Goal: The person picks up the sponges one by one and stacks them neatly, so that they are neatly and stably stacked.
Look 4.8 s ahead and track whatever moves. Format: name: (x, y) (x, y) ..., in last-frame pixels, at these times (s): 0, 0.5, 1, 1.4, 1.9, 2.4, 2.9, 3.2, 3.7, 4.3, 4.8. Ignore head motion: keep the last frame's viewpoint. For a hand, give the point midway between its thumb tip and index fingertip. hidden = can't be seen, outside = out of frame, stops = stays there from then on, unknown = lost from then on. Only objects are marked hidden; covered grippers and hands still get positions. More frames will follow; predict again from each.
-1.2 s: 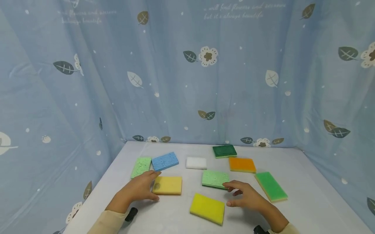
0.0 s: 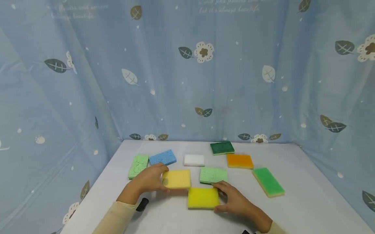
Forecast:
bright yellow sponge: (203, 198) (203, 197) (203, 198) (204, 201) (203, 204) stops
pale yellow sponge with gray spot: (176, 179) (185, 183) (191, 185) (195, 191) (199, 191) (201, 191) stops
left hand: (167, 183) (176, 186) (182, 188) (186, 192) (190, 193) (193, 194) (193, 196) (192, 197) (191, 194) (191, 195) (184, 188)

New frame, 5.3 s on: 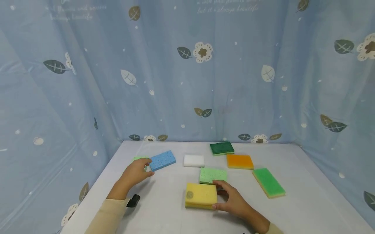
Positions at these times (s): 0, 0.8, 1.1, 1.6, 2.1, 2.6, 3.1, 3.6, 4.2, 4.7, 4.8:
light green textured sponge: (139, 159) (140, 166) (136, 165) (133, 160) (135, 156) (143, 159) (151, 161) (160, 162) (169, 168) (180, 173) (182, 176)
left hand: (151, 170) (133, 171) (127, 170) (123, 166) (127, 160) (136, 163) (144, 166) (152, 166) (162, 171) (174, 177) (176, 179)

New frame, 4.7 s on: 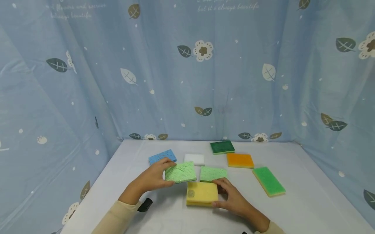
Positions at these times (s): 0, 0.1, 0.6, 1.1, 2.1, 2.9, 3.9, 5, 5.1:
light green textured sponge: (180, 172) (183, 175) (191, 180) (198, 184) (203, 190) hidden (204, 193) stops
left hand: (175, 176) (176, 178) (184, 181) (191, 186) (196, 191) unknown

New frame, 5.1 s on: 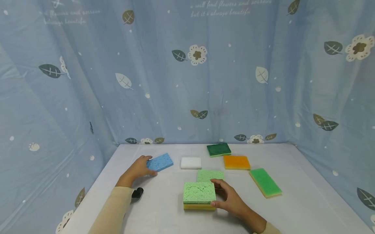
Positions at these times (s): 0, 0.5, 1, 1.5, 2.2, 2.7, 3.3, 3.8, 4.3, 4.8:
blue sponge: (160, 163) (159, 163) (159, 167) (167, 168) (180, 172) (189, 179) (196, 184) (199, 189) stops
left hand: (152, 167) (150, 168) (150, 171) (158, 172) (169, 177) (180, 182) (186, 186) (189, 190) stops

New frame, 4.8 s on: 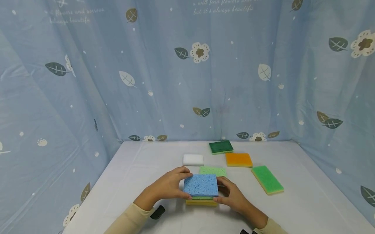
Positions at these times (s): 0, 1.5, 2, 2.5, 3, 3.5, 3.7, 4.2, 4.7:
light green textured sponge: (213, 171) (213, 173) (215, 168) (213, 163) (206, 170) (203, 178) (203, 180) stops
left hand: (191, 188) (187, 181) (188, 186) stops
right hand: (211, 189) (217, 179) (219, 172) (218, 167) (212, 173) (206, 181) (205, 183) stops

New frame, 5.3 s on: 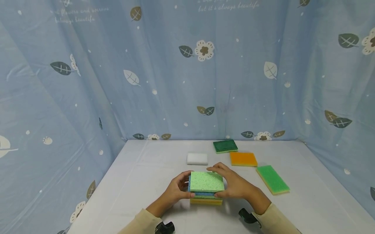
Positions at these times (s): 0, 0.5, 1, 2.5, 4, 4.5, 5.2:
white sponge: (197, 159) (197, 159) (197, 159) (197, 159) (207, 163) (210, 162) (210, 164)
right hand: (209, 185) (211, 177) (212, 164) (202, 162) (212, 167) (215, 166) (217, 169)

